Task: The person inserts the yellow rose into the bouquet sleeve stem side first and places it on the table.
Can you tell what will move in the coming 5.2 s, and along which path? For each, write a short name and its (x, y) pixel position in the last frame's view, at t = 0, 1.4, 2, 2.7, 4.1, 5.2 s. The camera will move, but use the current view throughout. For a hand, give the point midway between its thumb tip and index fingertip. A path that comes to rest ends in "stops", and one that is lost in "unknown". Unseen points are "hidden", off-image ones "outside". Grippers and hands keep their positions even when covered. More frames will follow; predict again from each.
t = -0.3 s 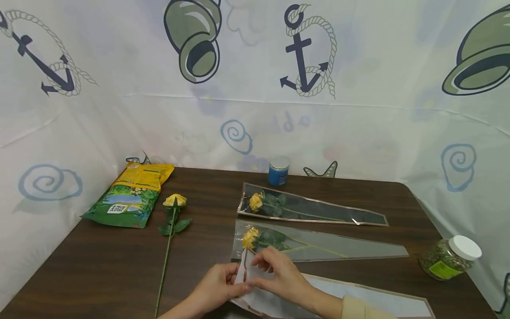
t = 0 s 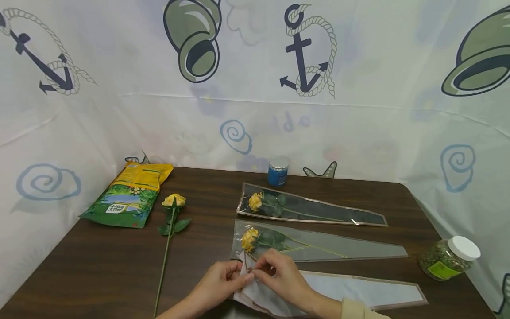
yellow rose: (169, 238) (169, 238) (183, 228) (182, 198) (212, 228) (221, 238)
white bouquet sleeve with gold trim: (317, 291) (318, 291) (319, 290) (319, 290) (316, 287) (312, 281)
left hand: (242, 278) (163, 243) (180, 231) (189, 202) (216, 221) (223, 229)
right hand: (247, 271) (254, 262) (254, 263) (252, 263) (252, 241) (247, 241)

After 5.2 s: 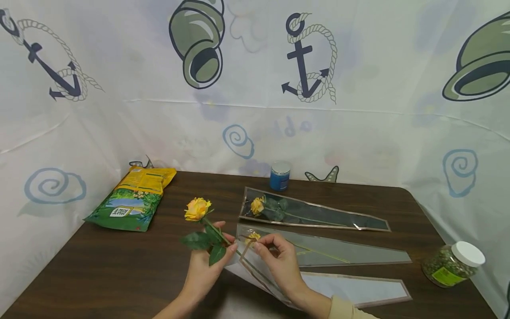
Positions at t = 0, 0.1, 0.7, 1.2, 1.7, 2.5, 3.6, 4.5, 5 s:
yellow rose: (223, 240) (224, 239) (222, 246) (229, 245) (237, 249) (253, 263) (272, 284) (277, 296) (284, 303)
white bouquet sleeve with gold trim: (314, 285) (314, 286) (307, 301) (300, 305) (305, 302) (314, 295) (314, 294) (305, 299) (305, 297)
left hand: (225, 232) (224, 230) (209, 219) (215, 219) (219, 225) (222, 226) (238, 256) (235, 279) (226, 300)
right hand: (249, 244) (249, 243) (250, 245) (250, 247) (246, 248) (250, 244) (250, 245) (300, 298) (302, 294)

